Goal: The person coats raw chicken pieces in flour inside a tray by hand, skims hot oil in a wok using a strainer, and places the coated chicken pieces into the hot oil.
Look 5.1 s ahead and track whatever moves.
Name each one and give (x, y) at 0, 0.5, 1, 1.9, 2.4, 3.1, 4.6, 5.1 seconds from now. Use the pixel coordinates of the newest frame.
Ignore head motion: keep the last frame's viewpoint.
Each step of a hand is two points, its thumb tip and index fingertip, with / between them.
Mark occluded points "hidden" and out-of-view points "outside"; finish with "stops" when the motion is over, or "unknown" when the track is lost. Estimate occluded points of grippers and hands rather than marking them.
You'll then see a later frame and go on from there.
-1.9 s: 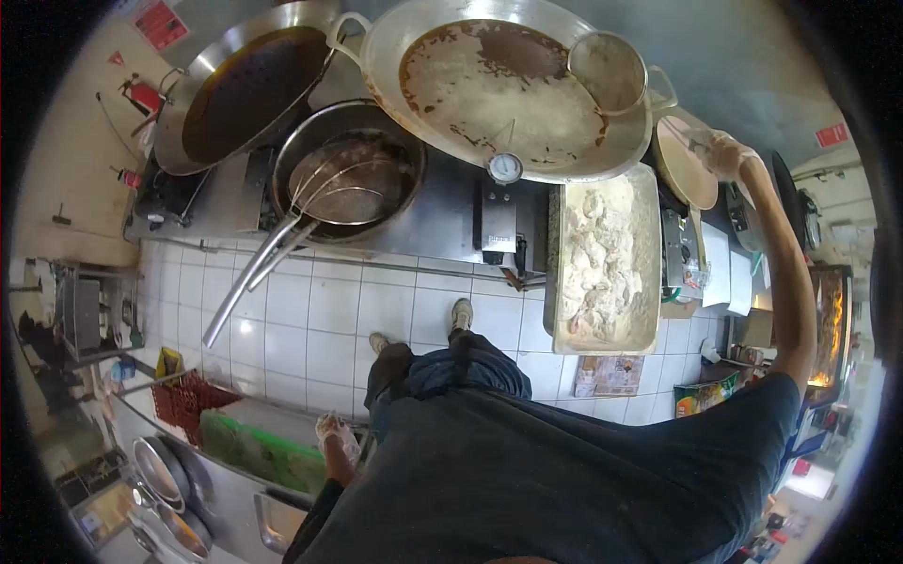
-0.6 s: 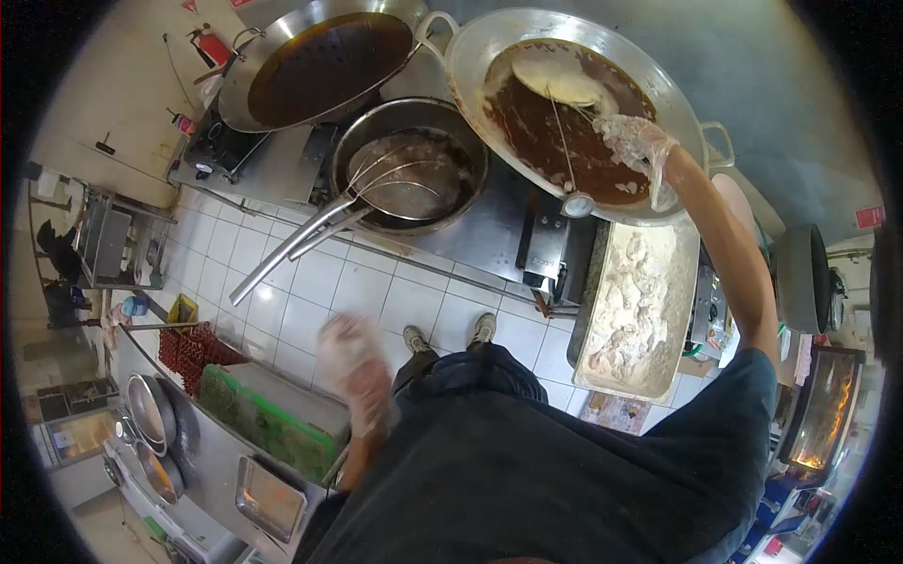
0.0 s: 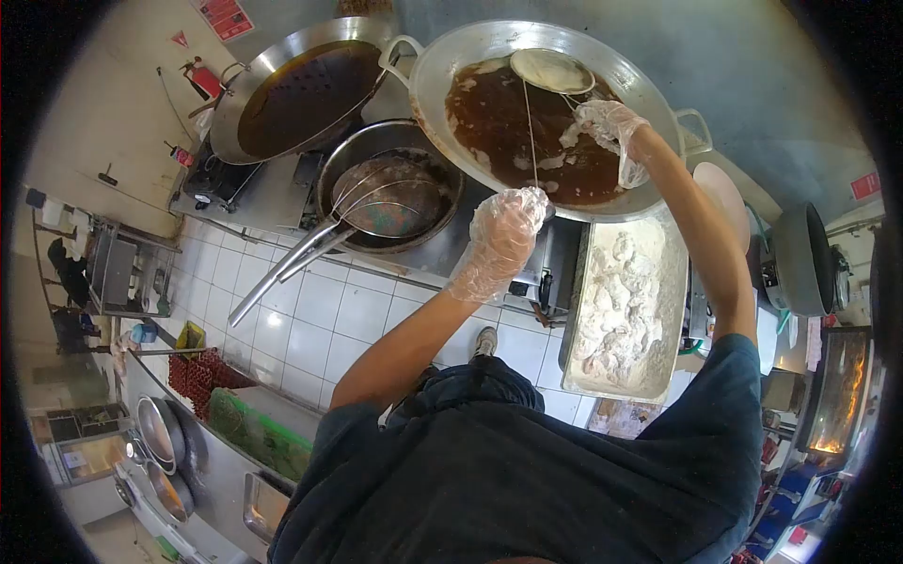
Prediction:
fine mesh skimmer with wire handle: (553, 72) (591, 43) (399, 102) (384, 141) (561, 46) (611, 159) (624, 66) (594, 50)
left hand: (541, 212)/(543, 203) (529, 206)/(531, 204) (370, 328)/(370, 319) (301, 339)/(299, 328) (472, 285)/(469, 257) (535, 210)/(543, 196) (541, 219)/(542, 202) (537, 209)/(534, 188)
right hand: (592, 110)/(582, 107) (649, 113)/(637, 106) (414, 265)/(428, 257) (436, 281)/(429, 239) (657, 167)/(636, 128) (659, 165)/(675, 176) (658, 126)/(649, 123) (654, 126)/(645, 118)

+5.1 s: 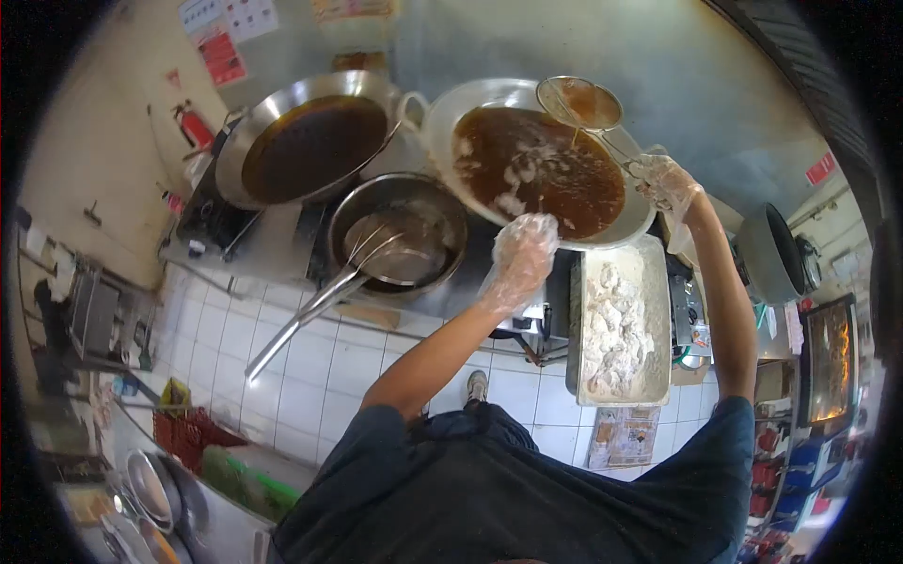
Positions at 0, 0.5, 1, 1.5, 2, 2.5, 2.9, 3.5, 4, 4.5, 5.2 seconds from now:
fine mesh skimmer with wire handle: (581, 106) (419, 163) (409, 262) stops
handful of floured chicken: hidden hidden hidden hidden hidden (597, 307) (599, 319) (604, 324) (608, 323) (627, 304) (649, 293)
handful of floured chicken: hidden hidden hidden hidden hidden hidden hidden (639, 287) (622, 276) (635, 285) (650, 299)
left hand: (556, 241)/(552, 224) (395, 360)/(390, 347) (375, 391)/(369, 378) (572, 399)/(563, 388) (610, 315)/(590, 311) (606, 322)/(591, 320) (606, 331)/(599, 325) (612, 330)/(608, 329) (615, 343)/(612, 337) (633, 305)/(630, 302) (650, 294)/(652, 291)
right hand: (640, 166)/(632, 160) (469, 300)/(474, 292) (388, 329)/(426, 296) (610, 376)/(625, 358) (631, 323)/(641, 305) (627, 292)/(637, 276) (638, 322)/(638, 322) (653, 279)/(651, 281) (620, 271)/(616, 265) (643, 283)/(642, 278) (654, 300)/(653, 298)

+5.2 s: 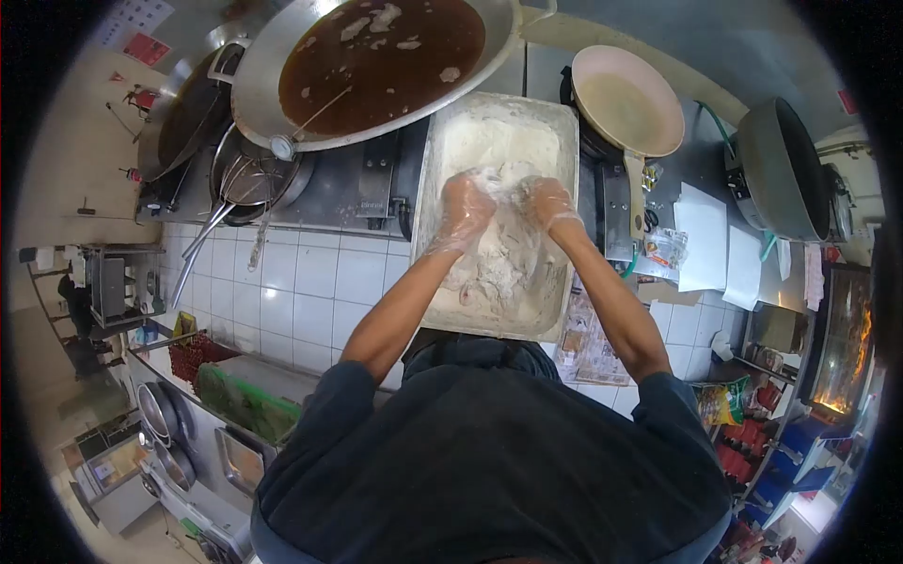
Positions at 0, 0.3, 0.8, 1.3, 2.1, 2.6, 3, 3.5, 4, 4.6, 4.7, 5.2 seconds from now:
handful of floured chicken: (487, 183) (479, 136) (351, 29) (348, 53) hidden hidden hidden hidden hidden hidden hidden hidden
handful of floured chicken: (523, 190) (540, 163) (433, 20) (403, 42) hidden hidden hidden hidden hidden hidden hidden hidden
handful of floured chicken: hidden hidden hidden hidden hidden hidden (455, 212) (459, 205) (462, 198) stops
handful of floured chicken: hidden hidden hidden hidden hidden hidden (461, 175) (501, 159) (523, 161) (504, 170) (498, 164) (506, 155)
left hand: (489, 184)/(493, 180) (469, 143)/(474, 137) (348, 3)/(342, 3) (341, 34)/(343, 27) (360, 97)/(362, 100) (471, 224)/(465, 214) (474, 227)/(462, 220) (473, 215)/(467, 214) (471, 207)/(463, 204) stops
right hand: (527, 192)/(532, 189) (531, 163)/(544, 150) outside (394, 27)/(391, 25) (527, 108)/(527, 95) (498, 177)/(497, 172) (461, 184)/(450, 175) (507, 157)/(503, 150) (525, 155)/(532, 155) (496, 161)/(498, 155) (492, 162)/(493, 155) (514, 149)/(524, 130)

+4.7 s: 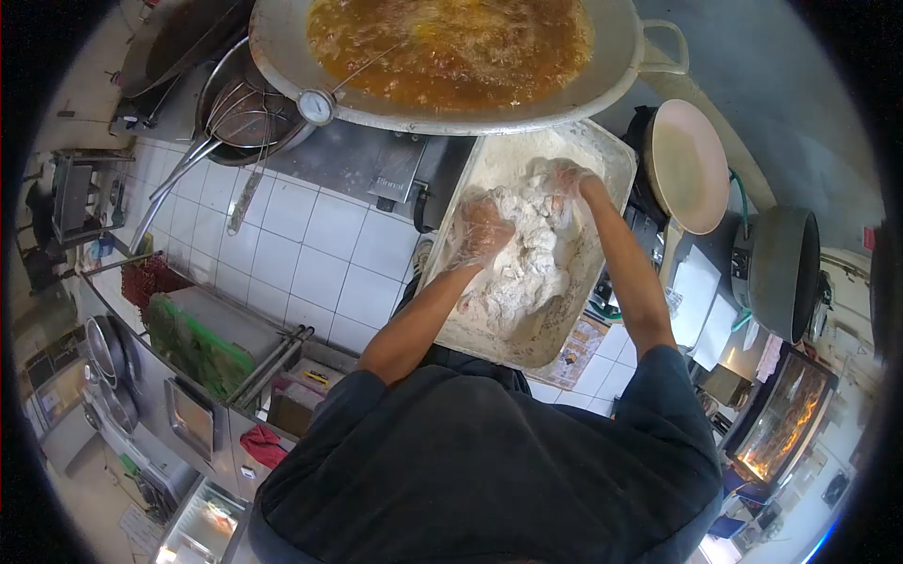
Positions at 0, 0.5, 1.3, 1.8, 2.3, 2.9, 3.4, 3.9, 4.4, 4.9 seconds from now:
handful of floured chicken: (501, 204) (499, 204) (506, 209) (505, 210) (503, 206) (501, 210) (534, 192) (586, 212) (522, 15) outside
handful of floured chicken: (546, 185) (555, 176) (567, 174) (560, 177) (565, 199) (563, 180) (558, 197) (596, 219) (609, 32) outside
left hand: (506, 222)/(493, 209) (501, 218)/(493, 214) (502, 227)/(499, 225) (501, 230)/(495, 228) (505, 215)/(509, 204) (496, 224)/(493, 218) (530, 192)/(532, 188) (573, 221)/(573, 212) outside outside
right hand: (543, 182)/(541, 171) (567, 174)/(583, 158) (579, 180)/(600, 185) (541, 184)/(565, 183) (567, 200)/(578, 184) (558, 158)/(565, 157) (562, 195)/(566, 183) (596, 225)/(605, 202) outside outside

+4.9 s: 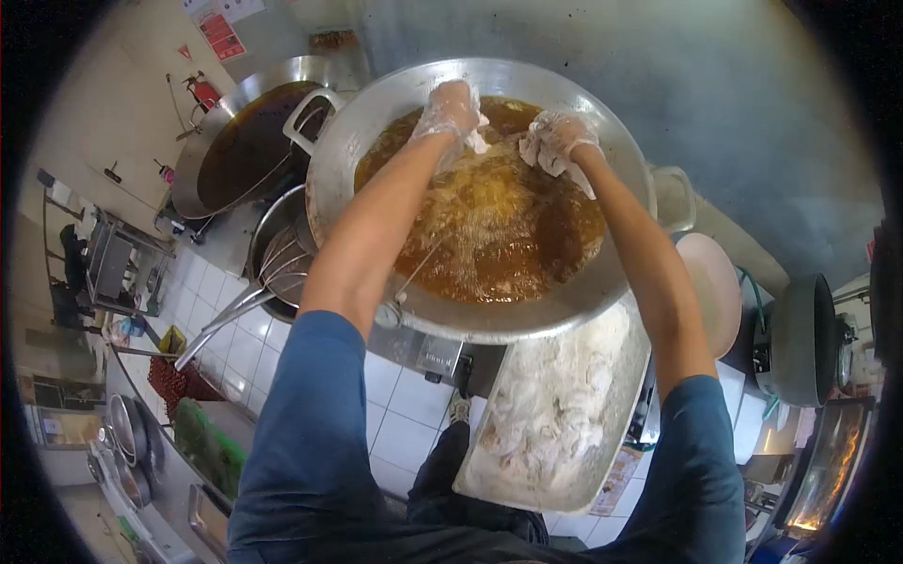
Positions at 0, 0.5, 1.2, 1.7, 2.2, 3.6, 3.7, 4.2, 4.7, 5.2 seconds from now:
handful of floured chicken: hidden hidden hidden hidden (523, 398) (523, 401) (528, 400) (530, 416) (529, 417) (556, 378)
left hand: (468, 110)/(460, 104) (424, 113)/(420, 107) (540, 425)/(524, 409) (503, 447)/(499, 443) (538, 430)/(548, 413) (534, 432)/(524, 423) (534, 430)/(526, 421) (535, 429)/(523, 423) (532, 432)/(522, 427) (555, 389)/(553, 381)
right hand: (543, 134)/(547, 134) (544, 123)/(542, 120) (594, 388)/(598, 377) (581, 374)/(573, 369) (570, 397)/(575, 381) (569, 387)/(561, 367) (571, 384)/(569, 366) (586, 388)/(584, 372) (588, 392)/(592, 378) (578, 402)/(588, 393)

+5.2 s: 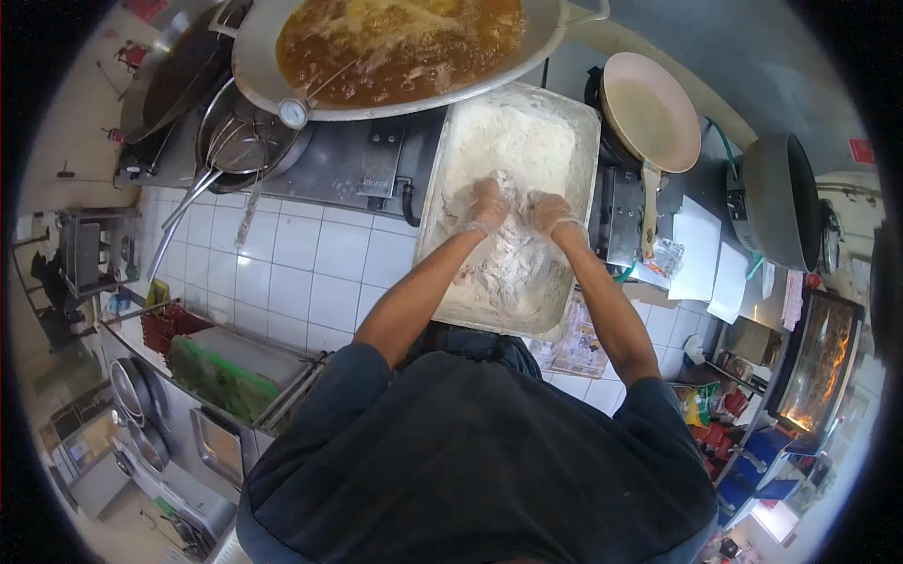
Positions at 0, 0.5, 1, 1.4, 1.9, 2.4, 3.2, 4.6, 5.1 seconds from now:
handful of floured chicken: (501, 189) (507, 191) (528, 169) (446, 15) (410, 49) hidden hidden hidden hidden
handful of floured chicken: (532, 209) (532, 194) (564, 183) (512, 12) (452, 30) hidden hidden hidden hidden
left hand: (499, 197)/(496, 190) (496, 188)/(493, 187) (528, 170)/(516, 169) outside (400, 17)/(402, 15) (452, 10)/(441, 10) (499, 283)/(491, 273) (480, 279)/(472, 273) (498, 241)/(500, 237)
right hand: (523, 205)/(536, 200) (531, 195)/(540, 193) (583, 195)/(586, 182) (541, 6)/outside (469, 19)/(448, 16) (538, 10)/outside (513, 201)/(535, 217) (511, 262)/(526, 244) (517, 239)/(508, 236)

